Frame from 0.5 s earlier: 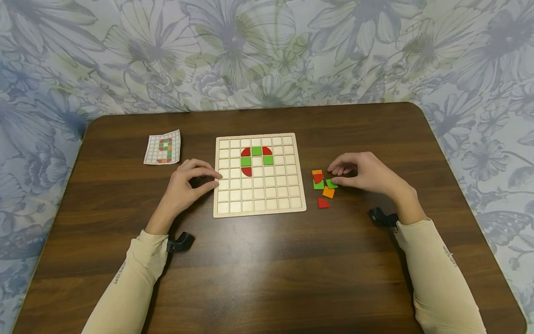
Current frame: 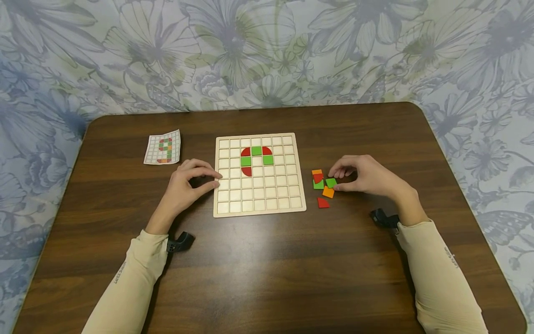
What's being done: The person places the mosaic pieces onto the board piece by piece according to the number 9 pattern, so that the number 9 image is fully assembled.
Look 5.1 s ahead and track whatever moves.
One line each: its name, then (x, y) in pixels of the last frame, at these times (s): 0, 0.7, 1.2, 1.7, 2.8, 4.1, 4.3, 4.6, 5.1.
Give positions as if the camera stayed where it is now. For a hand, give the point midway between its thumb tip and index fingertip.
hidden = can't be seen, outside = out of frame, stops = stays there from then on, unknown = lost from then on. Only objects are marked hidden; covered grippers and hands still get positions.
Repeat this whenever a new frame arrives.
green square tile: (331, 183) (332, 180) (329, 176) (314, 171) (259, 169) stops
right hand: (334, 184) (334, 182) (332, 179) (316, 174) (260, 170) (261, 167) (265, 164) (280, 164) (307, 168)

